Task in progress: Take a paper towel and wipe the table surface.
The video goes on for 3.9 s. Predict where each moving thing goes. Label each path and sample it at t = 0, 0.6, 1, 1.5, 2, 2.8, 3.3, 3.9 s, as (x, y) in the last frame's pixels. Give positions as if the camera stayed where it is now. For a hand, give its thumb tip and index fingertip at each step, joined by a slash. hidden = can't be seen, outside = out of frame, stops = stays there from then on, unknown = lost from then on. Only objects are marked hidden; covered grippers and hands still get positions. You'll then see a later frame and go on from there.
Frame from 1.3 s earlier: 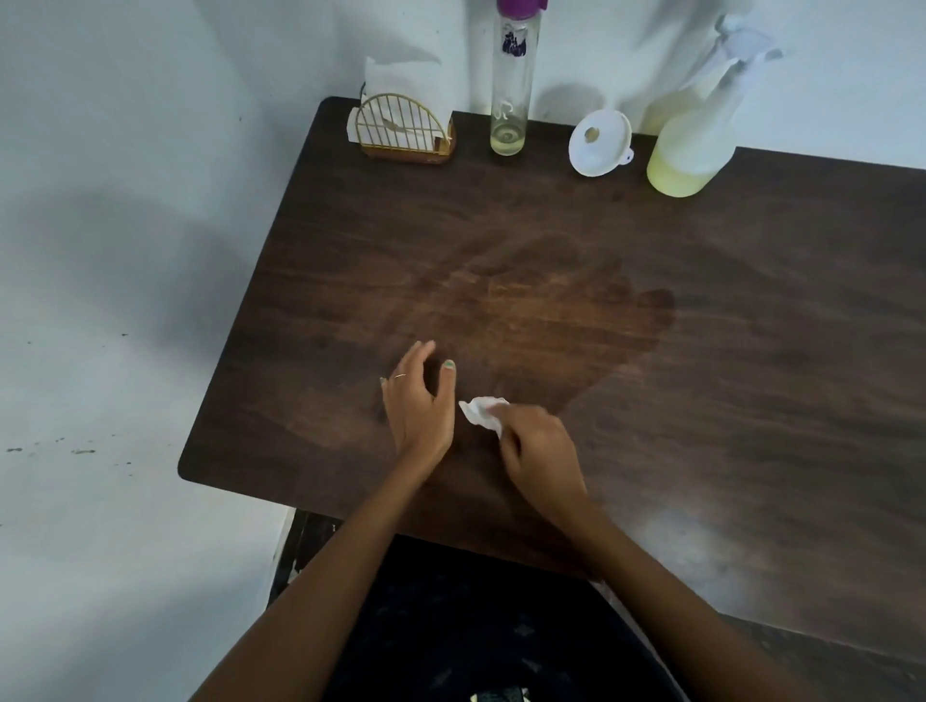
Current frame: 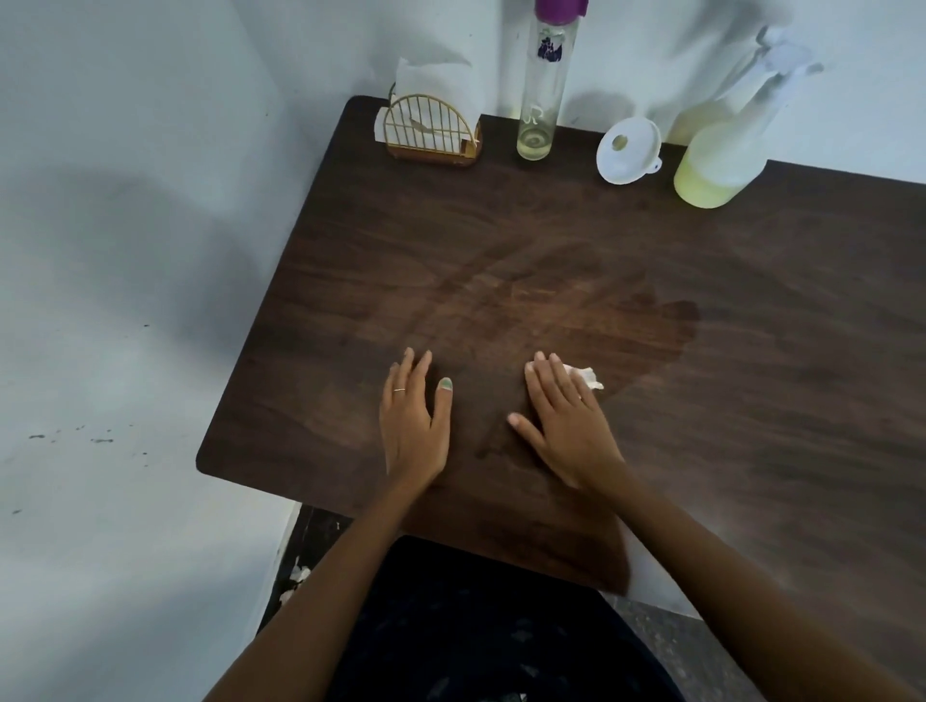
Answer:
crumpled white paper towel: (583, 378) (383, 375) (652, 292) (660, 325) (563, 411) (598, 416) (728, 372) outside
left hand: (442, 380)/(429, 353) (359, 383)/(339, 354) (413, 375)/(391, 345) (477, 378)/(450, 345) (511, 375)/(484, 337) (516, 417)/(514, 381) (716, 375)/(715, 364) outside
right hand: (514, 412)/(533, 362) (353, 440)/(341, 386) (573, 298)/(613, 265) (603, 354)/(620, 308) (524, 474)/(517, 411) (602, 405)/(595, 397) (744, 361)/(743, 355) outside

